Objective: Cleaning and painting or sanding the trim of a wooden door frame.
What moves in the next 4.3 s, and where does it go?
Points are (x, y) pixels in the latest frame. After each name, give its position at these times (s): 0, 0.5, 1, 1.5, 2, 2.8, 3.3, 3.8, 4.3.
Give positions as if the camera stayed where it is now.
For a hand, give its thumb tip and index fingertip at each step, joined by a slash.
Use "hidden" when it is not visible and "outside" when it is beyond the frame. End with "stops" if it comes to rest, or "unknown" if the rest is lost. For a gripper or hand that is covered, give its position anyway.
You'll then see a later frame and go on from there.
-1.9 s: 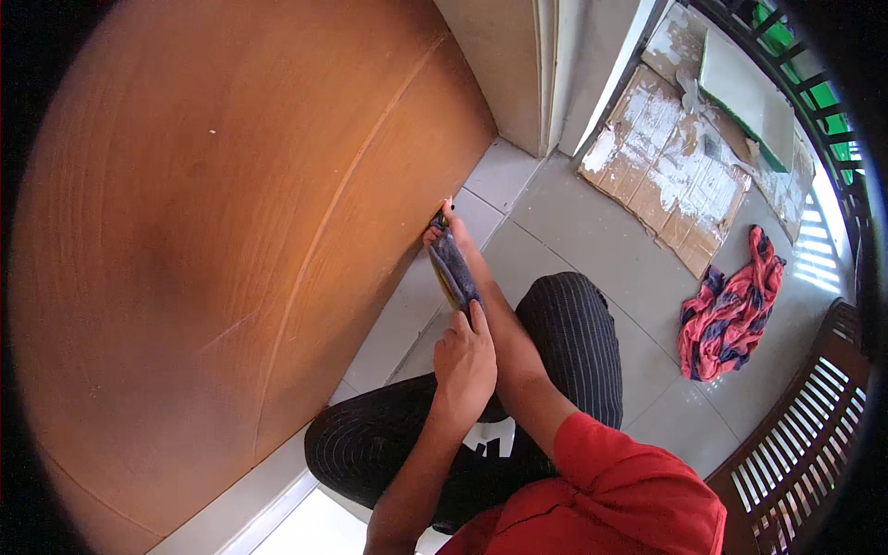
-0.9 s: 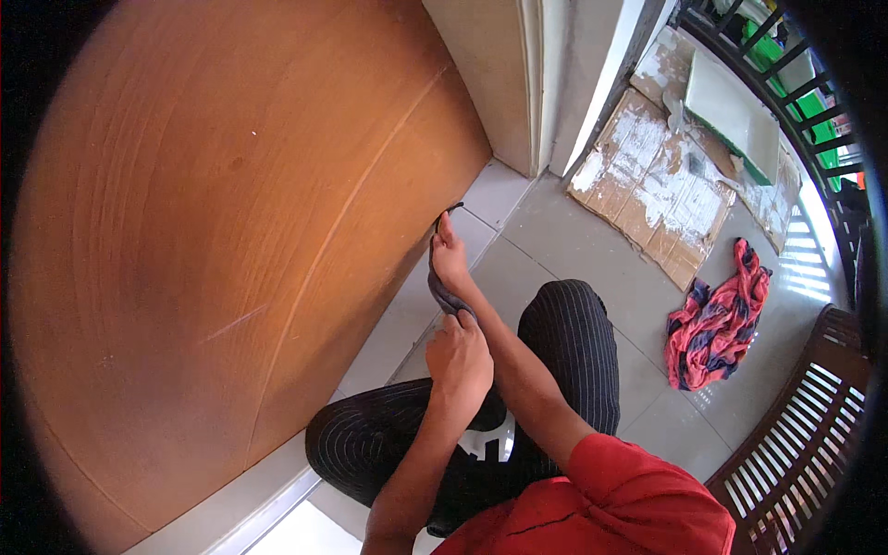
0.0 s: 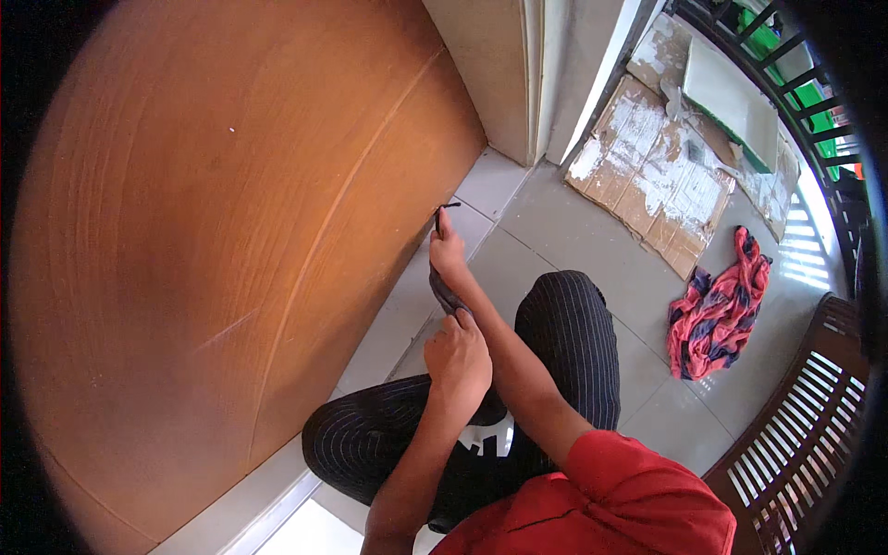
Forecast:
dark grey cloth: (440, 283) (453, 259) (444, 246) (503, 232) (457, 243) (443, 231) (436, 226) stops
yellow-handled scraper: hidden (452, 297) (485, 288) (545, 272) (460, 290) hidden hidden hidden hidden
left hand: (470, 337)/(462, 321) (473, 335)/(467, 311) (442, 312)/(414, 293) (479, 275)/(466, 255) (434, 259)/(424, 246) (445, 239)/(441, 250) (435, 238)/(434, 249) stops
right hand: (436, 231)/(442, 205) (451, 207)/(438, 207) (473, 198)/(468, 207) (538, 179)/(522, 207) (458, 239)/(458, 224) (449, 222)/(454, 223) (447, 223)/(447, 222) stops

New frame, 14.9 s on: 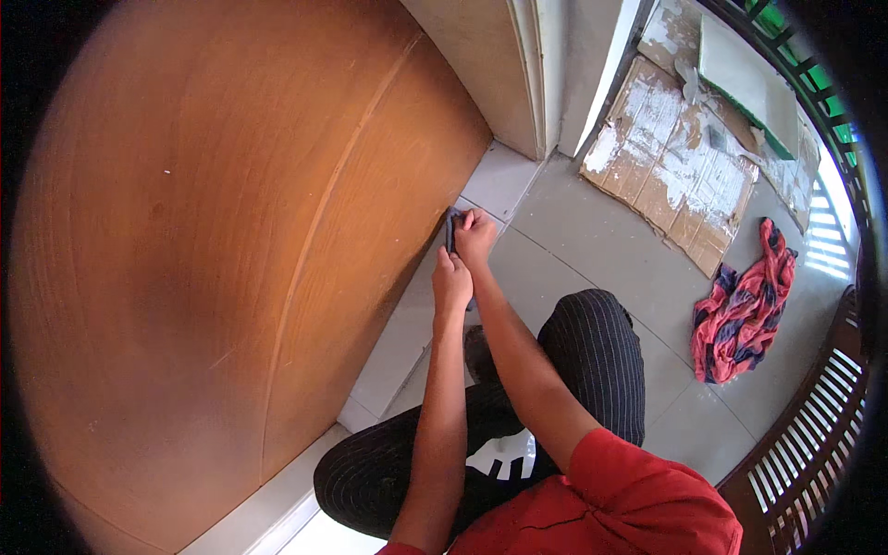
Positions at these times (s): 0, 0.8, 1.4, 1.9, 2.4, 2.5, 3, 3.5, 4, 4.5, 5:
dark grey cloth: (451, 232) (453, 228) (449, 240) (443, 241) (533, 172) (522, 166) (545, 165) (523, 176) (518, 185) (519, 194) (530, 181)
yellow-handled scraper: hidden hidden hidden hidden hidden hidden (547, 176) (523, 188) (520, 199) (522, 210) (531, 198)
left hand: (453, 253)/(444, 247) (449, 249)/(442, 242) (456, 255)/(448, 252) (449, 250)/(439, 245) (530, 187)/(529, 206) (531, 183)/(532, 199) (550, 189)/(536, 204) (540, 201)/(520, 205) (531, 210)/(511, 207) (538, 214)/(518, 215) (543, 204)/(523, 196)
right hand: (464, 225)/(466, 230) (467, 223)/(466, 224) (462, 225)/(463, 229) (449, 218)/(456, 225) (550, 151)/(553, 158) (543, 143)/(544, 145) (535, 138)/(530, 141) (529, 151)/(521, 151) (519, 155)/(515, 155) (519, 160)/(515, 163) (531, 151)/(528, 151)

